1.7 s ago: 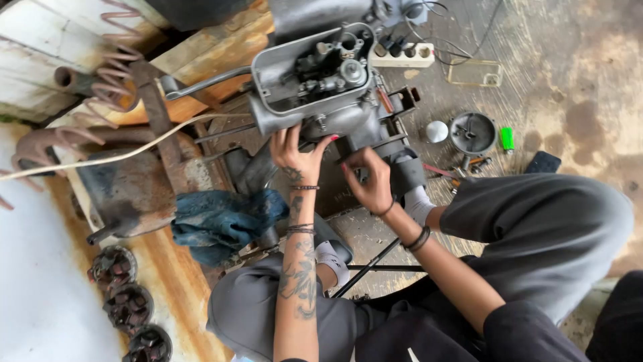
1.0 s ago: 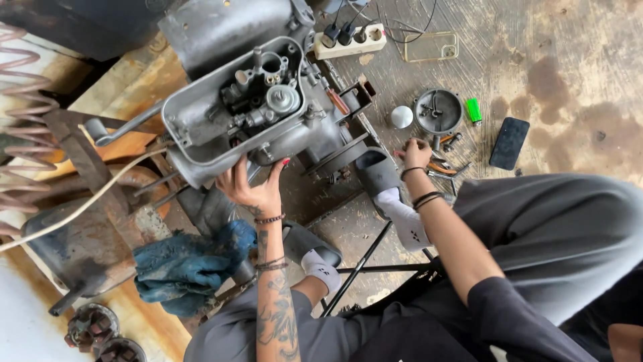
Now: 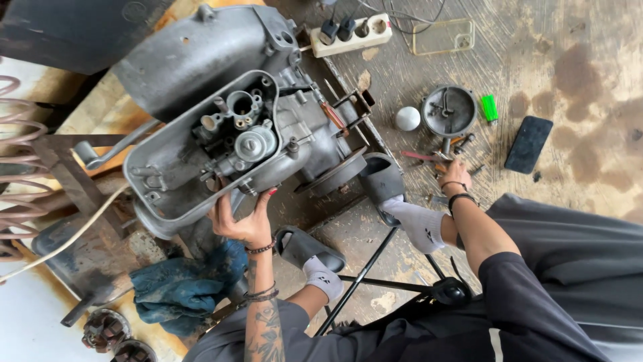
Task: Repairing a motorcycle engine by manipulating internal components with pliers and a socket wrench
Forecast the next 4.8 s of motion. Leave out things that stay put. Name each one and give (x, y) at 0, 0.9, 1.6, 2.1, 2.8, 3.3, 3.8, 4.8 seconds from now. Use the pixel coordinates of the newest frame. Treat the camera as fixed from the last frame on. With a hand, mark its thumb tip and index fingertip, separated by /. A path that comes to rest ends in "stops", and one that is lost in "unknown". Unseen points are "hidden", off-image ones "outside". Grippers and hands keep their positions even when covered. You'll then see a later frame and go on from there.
Y-shaped metal socket wrench: hidden (454, 181) (426, 214) (302, 251) (321, 259) (285, 243) (263, 239) (281, 221)
left hand: (277, 190)/(229, 185) (272, 193)/(233, 194) (259, 193)/(223, 190) (259, 195)/(220, 187) (262, 192)/(221, 186) (259, 193)/(216, 189) (261, 183)/(221, 181) (259, 188)/(246, 201)
right hand: (445, 177)/(455, 165) (445, 176)/(469, 166) (423, 199)/(397, 177) (293, 250)/(279, 235) (327, 259)/(310, 241) (276, 239)/(269, 231) (252, 234)/(252, 225) (273, 206)/(270, 207)

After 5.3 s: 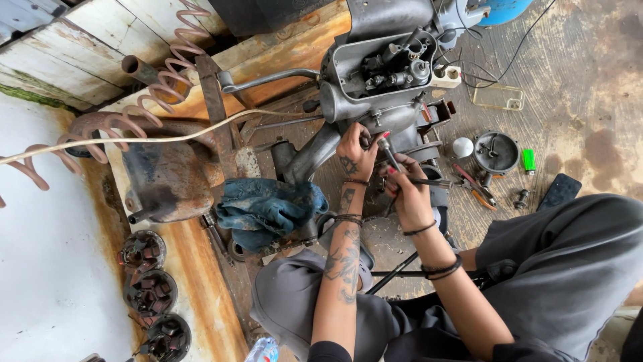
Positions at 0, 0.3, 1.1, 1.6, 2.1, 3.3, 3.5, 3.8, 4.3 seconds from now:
Y-shaped metal socket wrench: (400, 175) (422, 185) (443, 189) (444, 188) (437, 188) (403, 164) (402, 166) (398, 165) (395, 164)
left hand: (383, 130)/(366, 138) (388, 132)/(366, 138) (385, 132)/(362, 139) (377, 125)/(363, 137) (379, 123)/(363, 138) (374, 124)/(363, 137) stops
right hand: (391, 169)/(396, 157) (406, 193)/(399, 184) (426, 194)/(439, 193) (429, 205)/(430, 191) (413, 190)/(414, 175) (394, 151)/(391, 139) (393, 152)/(390, 141) (392, 154)/(387, 142) (394, 156)/(386, 145)

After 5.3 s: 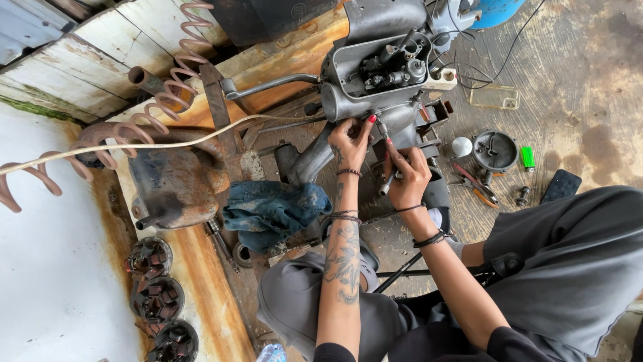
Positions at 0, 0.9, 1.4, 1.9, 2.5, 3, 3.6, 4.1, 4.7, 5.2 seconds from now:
left hand: (374, 118)/(371, 134) (382, 126)/(372, 130) (396, 126)/(392, 135) (392, 122)/(388, 127) (390, 126)/(390, 133) (385, 124)/(386, 128) (391, 120)/(390, 125) (393, 125)/(391, 129) (385, 125)/(383, 131) (387, 119)/(384, 126)
right hand: (390, 153)/(387, 142) (385, 144)/(388, 134) (387, 143)/(382, 142) (376, 176)/(385, 152) (400, 157)/(384, 155) (384, 160)/(386, 147) (407, 161)/(394, 176) (394, 155)/(377, 168) (381, 162)/(388, 144) (403, 154)/(385, 162)

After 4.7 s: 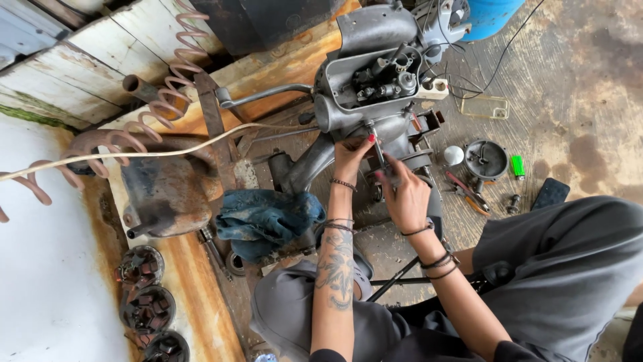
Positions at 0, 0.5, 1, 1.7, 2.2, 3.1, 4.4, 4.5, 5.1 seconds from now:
right hand: (376, 173)/(383, 154) (398, 164)/(380, 172) (399, 153)/(382, 178) (375, 176)/(379, 169) (391, 180)/(380, 190) (372, 188)/(393, 154) (377, 194)/(399, 172) (377, 189)/(403, 157) (379, 194)/(398, 174)

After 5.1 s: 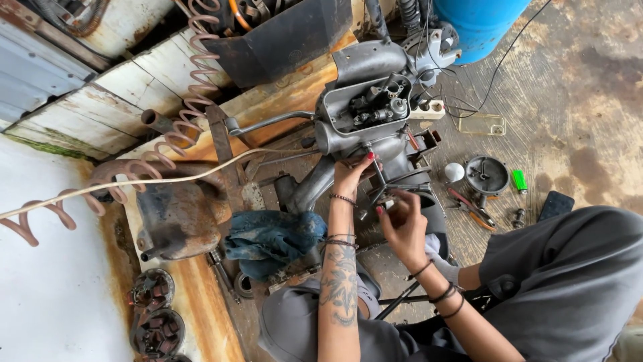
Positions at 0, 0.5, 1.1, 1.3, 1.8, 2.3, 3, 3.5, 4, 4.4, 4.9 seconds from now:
right hand: (376, 210)/(393, 191) (389, 202)/(385, 176) (378, 189)/(375, 205) (384, 202)/(400, 175) (392, 176)/(383, 195) (392, 176)/(389, 196) (390, 176)/(389, 193) (384, 195)/(388, 178) (396, 180)/(387, 202) (375, 182)/(381, 190) (392, 181)/(377, 199)

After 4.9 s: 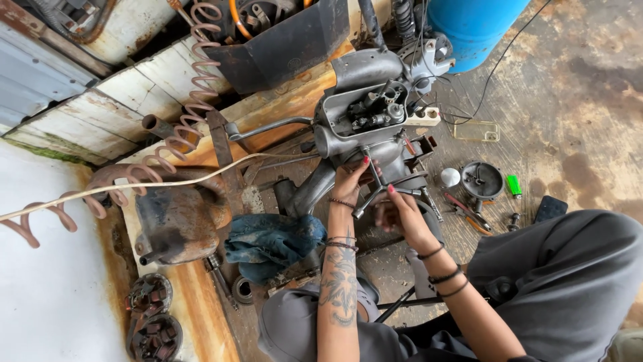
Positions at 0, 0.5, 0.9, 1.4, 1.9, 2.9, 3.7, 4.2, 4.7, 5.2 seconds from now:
right hand: (390, 185)/(375, 202) (385, 181)/(380, 183) (373, 202)/(382, 195) (386, 182)/(381, 190) (380, 202)/(382, 184) (371, 209)/(384, 183) (367, 208)/(388, 181) (384, 184)/(375, 193) (376, 190)/(376, 189) (381, 204)/(393, 208)

